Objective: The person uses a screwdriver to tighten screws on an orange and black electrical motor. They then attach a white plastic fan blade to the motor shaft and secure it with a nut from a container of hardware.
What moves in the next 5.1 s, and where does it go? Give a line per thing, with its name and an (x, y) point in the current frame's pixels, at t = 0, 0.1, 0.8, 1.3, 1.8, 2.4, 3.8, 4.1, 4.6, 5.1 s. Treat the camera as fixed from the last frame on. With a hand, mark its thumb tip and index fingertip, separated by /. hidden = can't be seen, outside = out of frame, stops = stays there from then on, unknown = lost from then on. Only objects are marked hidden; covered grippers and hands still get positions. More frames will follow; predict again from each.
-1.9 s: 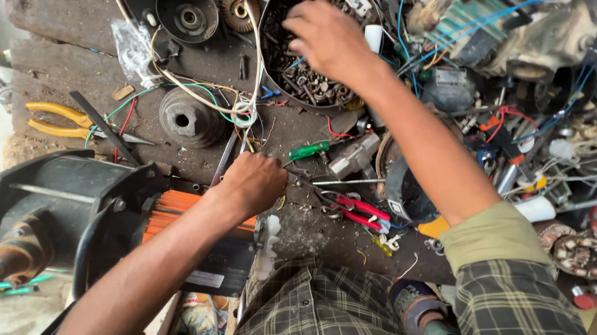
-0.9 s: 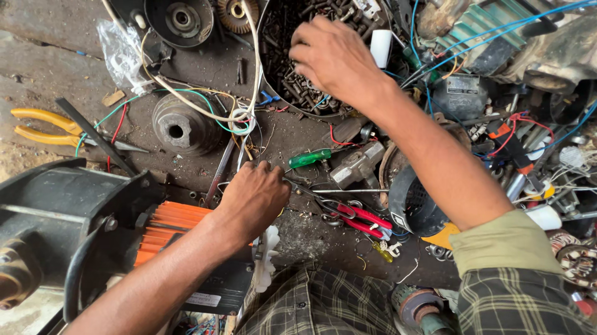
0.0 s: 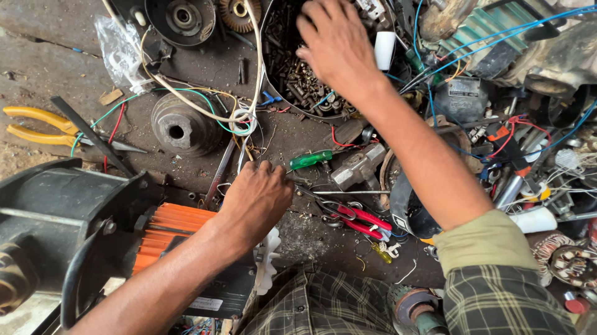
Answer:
round metal container of bolts: (326, 56) (326, 56) (326, 56) (332, 54) (299, 95) (291, 99) (294, 99) (292, 101) (293, 98) (289, 95)
white rectangular switch: (370, 7) (370, 7) (370, 7) (370, 7) (370, 7) (370, 7) hidden hidden hidden (300, 96)
left hand: (279, 197)/(275, 190) (277, 196)/(275, 190) (282, 196)/(277, 189) (277, 178)/(287, 151) (264, 181)/(262, 158) (236, 154)/(236, 147) (241, 177)/(243, 161) (241, 172)/(243, 159) stops
right hand: (299, 50)/(304, 20) (304, 57)/(305, 50) (319, 47)/(325, 26) (284, 120)/(290, 97) (296, 176)/(302, 168) (314, 136)/(311, 127) (272, 92)/(263, 69) (285, 87)/(288, 81) (287, 120)/(296, 114) (277, 142)/(281, 127)

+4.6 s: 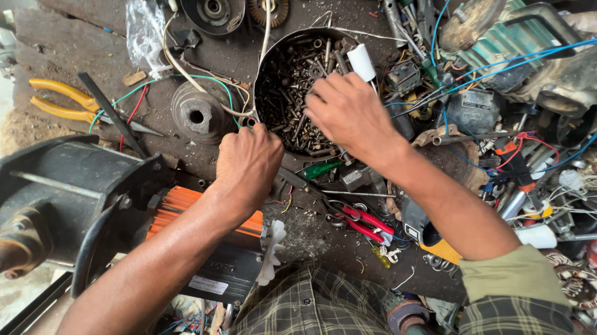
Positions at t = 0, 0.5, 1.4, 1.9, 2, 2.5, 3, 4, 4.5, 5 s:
white cylindrical capacitor with wires: (361, 63) (361, 63) (361, 63) (361, 63) (361, 63) (361, 63) (361, 63) (361, 63) (361, 63) (333, 29)
white rectangular switch: hidden (325, 92) (340, 104) (348, 110) stops
right hand: (309, 114)/(319, 108) (296, 135)/(302, 120) (313, 144)/(311, 127) (302, 129)/(305, 121) (305, 140)/(304, 126) (286, 150)/(281, 143) (325, 157)/(317, 147) (326, 86)/(325, 77) (319, 125)/(310, 114) (326, 45)/(339, 16)

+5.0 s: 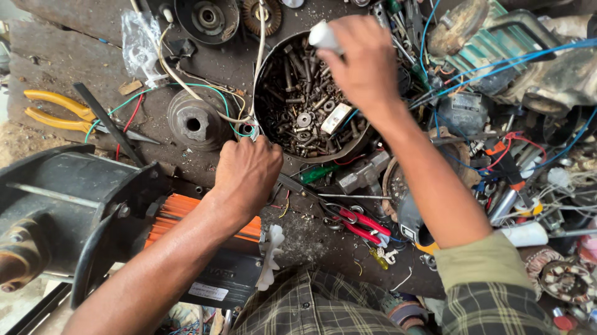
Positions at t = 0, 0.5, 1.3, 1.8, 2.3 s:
white cylindrical capacitor with wires: (324, 36) (380, 45) stops
right hand: (317, 52)/(329, 23) (305, 85)/(321, 57) (314, 122)/(318, 122) (307, 103)/(314, 70) (310, 153)/(308, 132)

